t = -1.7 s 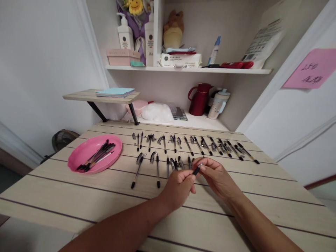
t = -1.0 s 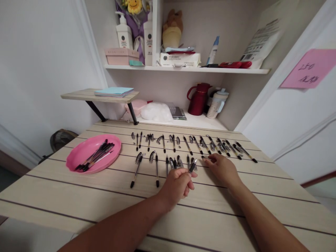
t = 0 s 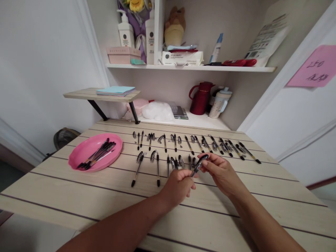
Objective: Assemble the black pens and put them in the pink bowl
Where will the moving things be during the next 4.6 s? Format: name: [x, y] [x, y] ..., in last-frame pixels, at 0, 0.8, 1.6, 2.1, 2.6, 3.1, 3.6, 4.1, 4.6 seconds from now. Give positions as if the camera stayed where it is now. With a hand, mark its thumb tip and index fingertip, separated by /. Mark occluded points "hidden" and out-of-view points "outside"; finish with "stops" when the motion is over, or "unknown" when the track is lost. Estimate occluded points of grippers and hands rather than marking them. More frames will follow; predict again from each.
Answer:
black pen: [194, 172] [192, 173] [138, 131] [102, 151] [107, 149] hidden hidden hidden hidden
black pen: [190, 162] [190, 162] [190, 162] [190, 162] [190, 162] [190, 162] [190, 165] [188, 182] [191, 174]
clear pen cap with black clip: [201, 161] [199, 164] [144, 124] hidden hidden hidden hidden hidden hidden
left hand: [193, 180]/[199, 180] [190, 180]/[195, 187] [135, 137]/[136, 134] [102, 150]/[99, 153] [110, 150]/[107, 150] [189, 171]/[187, 169] [187, 168]/[187, 161] [188, 177]/[189, 174] [190, 178]/[191, 178]
right hand: [202, 162]/[199, 158] [199, 165]/[196, 161] [206, 160]/[206, 165] [204, 162]/[204, 166] [202, 161]/[201, 164] [197, 163]/[197, 161] [199, 162]/[198, 166] [200, 158]/[198, 160] [207, 155]/[204, 155]

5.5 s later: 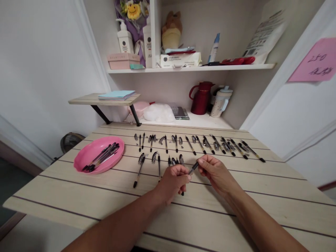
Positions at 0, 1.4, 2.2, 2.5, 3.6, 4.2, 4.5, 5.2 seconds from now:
black pen: [191, 172] [191, 172] [190, 171] [189, 167] [191, 170] [188, 170] [188, 170] [129, 134]
clear pen cap with black clip: [198, 165] [198, 165] [198, 165] [198, 165] [203, 156] [197, 162] [196, 162] [137, 128]
left hand: [192, 178]/[189, 176] [192, 178]/[189, 176] [191, 177]/[188, 175] [188, 175]/[187, 173] [191, 177]/[189, 176] [188, 177]/[187, 176] [186, 176]/[187, 176] [126, 142]/[129, 135]
right hand: [199, 159]/[200, 164] [199, 161]/[199, 163] [201, 159]/[199, 160] [204, 156]/[206, 159] [202, 158]/[203, 158] [194, 164]/[192, 164] [193, 164]/[191, 164] [197, 165]/[197, 169]

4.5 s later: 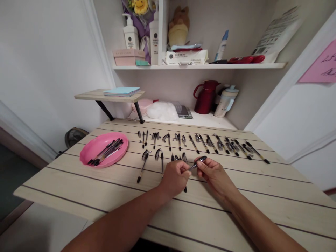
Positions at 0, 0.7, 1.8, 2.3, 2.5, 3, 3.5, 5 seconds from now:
black pen: [191, 167] [134, 131] hidden hidden hidden hidden hidden hidden
black pen: hidden [180, 193] [180, 193] [180, 193] [180, 193] [175, 170] [150, 148] [182, 174]
clear pen cap with black clip: [200, 160] [140, 125] hidden hidden hidden hidden hidden hidden
left hand: [190, 174]/[190, 174] [131, 138]/[134, 131] [177, 167]/[176, 168] [180, 172]/[180, 165] [178, 172]/[178, 164] [176, 165]/[175, 156] [155, 142]/[157, 141] [188, 173]/[186, 170]
right hand: [197, 162]/[195, 162] [200, 163]/[200, 167] [197, 165]/[197, 168] [190, 156]/[188, 159] [188, 155]/[186, 158] [188, 158]/[185, 159] [183, 163]/[185, 166] [193, 150]/[192, 155]

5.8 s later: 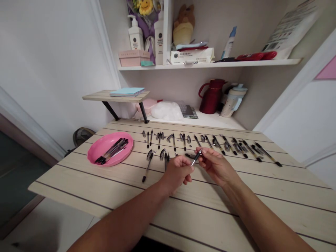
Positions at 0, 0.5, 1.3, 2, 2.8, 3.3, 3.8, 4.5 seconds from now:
black pen: [194, 161] [193, 160] [192, 161] [192, 160] [192, 161] [187, 158] [194, 158] [186, 157]
clear pen cap with black clip: [188, 155] [188, 155] [188, 155] [188, 155] [188, 155] [198, 150] [210, 142] [198, 147]
left hand: [194, 168]/[190, 167] [195, 169]/[190, 167] [195, 170]/[191, 166] [195, 169]/[191, 167] [194, 169]/[190, 166] [189, 164]/[186, 162] [194, 168]/[190, 166] [194, 161]/[189, 162]
right hand: [203, 150]/[198, 149] [204, 149]/[198, 150] [201, 152]/[200, 154] [202, 152]/[200, 153] [202, 151]/[199, 151] [197, 158]/[192, 156] [212, 144]/[214, 146] [198, 148]/[196, 147]

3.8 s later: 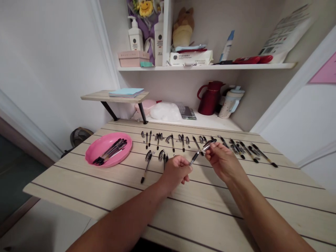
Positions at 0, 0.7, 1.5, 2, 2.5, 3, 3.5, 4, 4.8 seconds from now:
black pen: [193, 160] [192, 156] [132, 129] [112, 149] hidden hidden hidden hidden hidden
black pen: [167, 161] [167, 161] [167, 161] [167, 161] [167, 161] [167, 161] [167, 172] [178, 162] [181, 162]
clear pen cap with black clip: [209, 143] [197, 148] [137, 123] hidden hidden hidden hidden hidden hidden
left hand: [193, 169]/[188, 167] [192, 162]/[188, 163] [133, 134]/[134, 131] [110, 148]/[112, 151] [159, 158]/[159, 157] [170, 165]/[166, 161] [172, 158]/[169, 162] [181, 161]/[178, 163] [180, 166]/[179, 164]
right hand: [211, 145]/[212, 148] [197, 149]/[195, 148] [189, 157]/[194, 164] [189, 160]/[193, 166] [184, 157]/[186, 162] [174, 156]/[176, 157] [182, 149]/[184, 151] [190, 151]/[190, 148] [188, 155]/[186, 150]

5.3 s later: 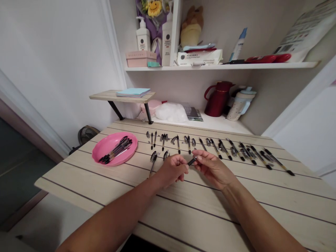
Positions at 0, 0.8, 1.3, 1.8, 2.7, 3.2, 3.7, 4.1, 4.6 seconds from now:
black pen: [190, 163] [188, 162] [186, 160] [180, 154] [183, 155] [181, 152] [185, 155] [185, 156] [182, 157]
clear pen cap with black clip: [183, 165] [183, 165] [183, 165] [183, 165] [183, 165] [192, 155] [202, 142] [199, 144] [190, 150]
left hand: [189, 168]/[186, 166] [189, 168]/[186, 167] [188, 165]/[185, 165] [184, 161]/[181, 161] [184, 161]/[181, 161] [181, 159]/[179, 159] [184, 162]/[182, 162] [185, 163]/[182, 163] [186, 164]/[184, 161]
right hand: [197, 158]/[195, 154] [197, 157]/[193, 156] [194, 156]/[193, 155] [189, 151]/[187, 149] [190, 151]/[189, 152] [184, 162]/[185, 161] [201, 143]/[201, 146] [199, 144]/[200, 147] [192, 149]/[194, 152]

